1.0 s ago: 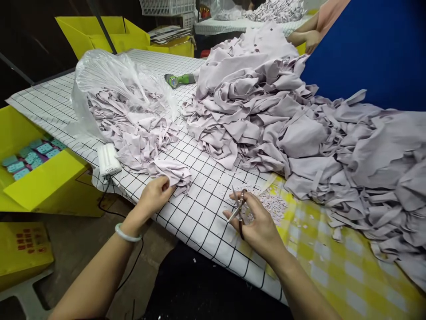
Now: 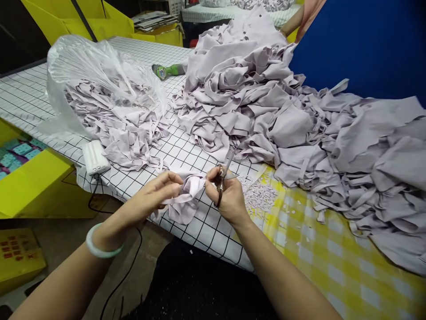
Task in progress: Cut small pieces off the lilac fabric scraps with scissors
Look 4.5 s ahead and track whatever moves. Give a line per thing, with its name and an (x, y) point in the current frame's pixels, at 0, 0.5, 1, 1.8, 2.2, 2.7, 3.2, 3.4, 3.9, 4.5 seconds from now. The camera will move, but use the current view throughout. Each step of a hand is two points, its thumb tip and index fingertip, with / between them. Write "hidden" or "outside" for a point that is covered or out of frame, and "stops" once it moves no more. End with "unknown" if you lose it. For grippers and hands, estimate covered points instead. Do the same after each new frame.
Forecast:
metal scissors with copper handles: (222, 176) (228, 149) (223, 191) (254, 222) (256, 221) (266, 223) (263, 226) (229, 211) (234, 192) hidden
lilac fabric piece with straps: (184, 197) (187, 189) (192, 204) (208, 195) (213, 195) (215, 195) (207, 204) (201, 202) (208, 205) (333, 205)
left hand: (181, 192)/(182, 188) (187, 194)/(193, 202) (202, 187)/(209, 199) (246, 206)/(244, 221) (252, 208)/(255, 221) (264, 206)/(260, 218) (185, 192)/(186, 195) (177, 193)/(180, 187) (175, 178)/(183, 171) (247, 245)/(258, 246)
right hand: (204, 180)/(211, 178) (210, 163)/(216, 155) (200, 199)/(205, 198) (237, 227)/(260, 237) (239, 224)/(261, 238) (254, 220)/(275, 244) (234, 232)/(245, 218) (225, 218)/(228, 215) (224, 201)/(227, 197) unknown

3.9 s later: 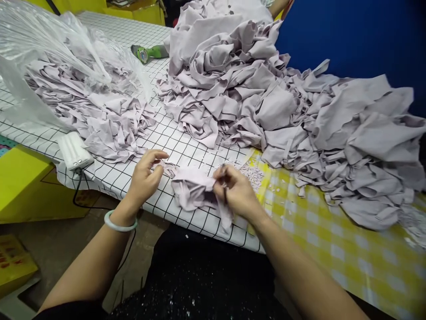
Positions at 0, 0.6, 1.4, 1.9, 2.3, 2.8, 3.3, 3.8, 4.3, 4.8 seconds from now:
metal scissors with copper handles: (223, 175) hidden (297, 199) (267, 202) (312, 193) (334, 201) (387, 211) (383, 230) (346, 242) (324, 207)
lilac fabric piece with straps: (198, 189) (309, 169) (241, 222) (237, 211) (251, 210) (266, 211) (299, 223) (286, 220) (269, 231) (250, 220)
left hand: (164, 166)/(172, 159) (234, 219)/(245, 220) (214, 216)/(214, 209) (233, 189)/(228, 198) (230, 221)/(239, 209) (229, 209)/(230, 208) (264, 253)/(270, 229) (227, 221)/(224, 219) (202, 212)/(211, 208) (227, 217)/(230, 223)
right hand: (214, 185)/(216, 180) (411, 106)/outside (267, 209)/(275, 197) (243, 205)/(255, 197) (274, 191)/(282, 191) (296, 191)/(308, 192) (377, 206)/(347, 199) (336, 215)/(352, 215) (304, 233)/(309, 230) (288, 198)/(294, 200)

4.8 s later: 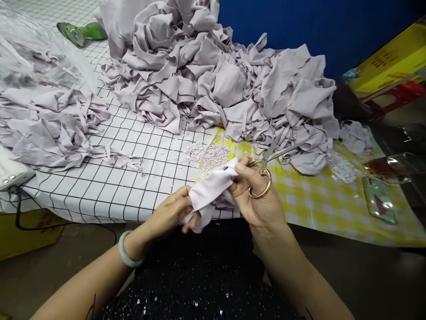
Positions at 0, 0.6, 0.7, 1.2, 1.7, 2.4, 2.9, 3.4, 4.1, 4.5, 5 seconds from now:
metal scissors with copper handles: (264, 164) (188, 184) (190, 180) (191, 152) (188, 187) (219, 177) (221, 178) (226, 178) (202, 187) (217, 183) (215, 187)
lilac fabric piece with straps: (213, 193) (168, 196) (169, 193) (173, 190) (172, 198) (196, 186) (200, 183) (198, 182) (186, 199) (199, 196) (204, 191)
left hand: (196, 197)/(200, 202) (161, 203)/(168, 208) (166, 201)/(171, 208) (150, 193)/(164, 211) (159, 172)/(170, 183) (207, 162)/(212, 176) (214, 165)/(220, 174) (222, 164)/(228, 174) (172, 182)/(181, 190) (199, 171)/(207, 184) (207, 172)/(212, 187)
right hand: (236, 164)/(244, 165) (169, 208)/(173, 193) (173, 199)/(174, 189) (166, 170)/(171, 162) (162, 194)/(172, 197) (205, 186)/(225, 188) (208, 184)/(228, 189) (216, 181)/(233, 189) (188, 200)/(201, 192) (195, 189)/(200, 189) (202, 197)/(219, 195)

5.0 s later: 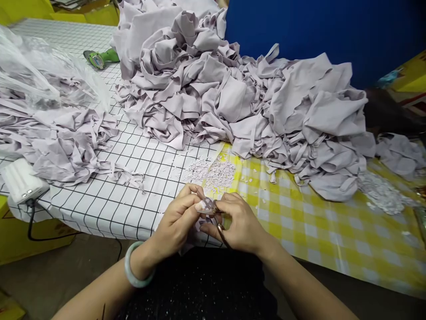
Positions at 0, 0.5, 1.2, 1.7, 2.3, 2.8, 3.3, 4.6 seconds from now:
metal scissors with copper handles: (214, 214) (217, 212) (301, 218) (345, 110) (157, 182) (156, 193) (135, 189) (149, 194)
lilac fabric piece with straps: (198, 224) (201, 219) (247, 234) (340, 112) hidden hidden hidden hidden
lilac fabric piece with straps: hidden hidden hidden hidden (119, 177) (109, 185) (103, 188) (110, 189)
left hand: (203, 202)/(208, 219) (207, 206)/(211, 223) (233, 216)/(250, 201) (145, 170)/(142, 167) (154, 211)/(157, 214) (142, 217)/(153, 221) (128, 228)/(138, 235) (133, 211)/(142, 231)
right hand: (199, 226)/(220, 223) (200, 221)/(225, 224) (255, 227)/(257, 205) (288, 115)/(302, 107) (138, 195)/(154, 191) (147, 210)/(145, 196) (133, 205)/(129, 199) (122, 217)/(143, 204)

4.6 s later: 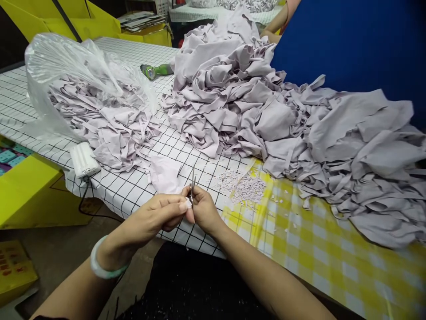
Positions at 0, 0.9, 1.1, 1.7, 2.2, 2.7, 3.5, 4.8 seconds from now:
metal scissors with copper handles: (192, 190) (242, 217) (245, 218) (256, 219) (290, 222) (215, 203) (236, 191) (207, 188)
lilac fabric piece with straps: (166, 178) (189, 181) (195, 182) (202, 183) (202, 189) (193, 199) (195, 211) (192, 217)
left hand: (189, 200)/(193, 220) (235, 204)/(239, 216) (241, 205)/(243, 220) (256, 207)/(257, 222) (263, 244)/(259, 242) (180, 207)/(188, 208) (162, 189)/(160, 190) (192, 182)/(199, 199)
right hand: (172, 204)/(184, 198) (228, 229)/(248, 232) (231, 228)/(252, 234) (243, 222)/(266, 239) (267, 223)/(266, 225) (201, 210)/(207, 203) (210, 203)/(219, 200) (189, 199)/(196, 200)

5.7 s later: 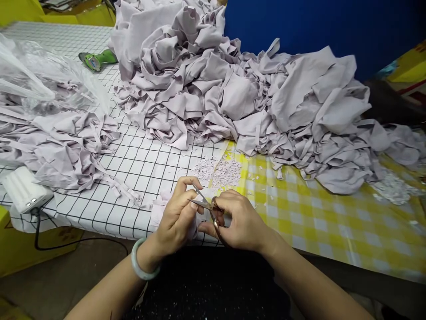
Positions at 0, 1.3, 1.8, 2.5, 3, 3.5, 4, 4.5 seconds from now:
metal scissors with copper handles: (211, 208) (221, 222) outside (234, 170) (175, 189) (146, 147) (146, 190) (207, 218)
lilac fabric piece with straps: (170, 213) (183, 224) (416, 52) hidden hidden hidden hidden hidden
lilac fabric piece with straps: hidden hidden hidden (84, 168) (135, 187) (132, 185) (127, 209) (143, 191)
left hand: (196, 200)/(201, 218) (172, 224)/(176, 217) (311, 206)/(317, 197) (137, 178)/(139, 185) (134, 228)/(132, 230) (123, 208)/(133, 201) (120, 185)/(132, 199) (188, 211)/(194, 220)
right hand: (196, 227)/(223, 224) (194, 251)/(203, 219) (411, 67)/outside (210, 177)/(220, 172) (165, 198)/(167, 187) (132, 171)/(138, 160) (126, 211)/(142, 198) (191, 250)/(217, 230)

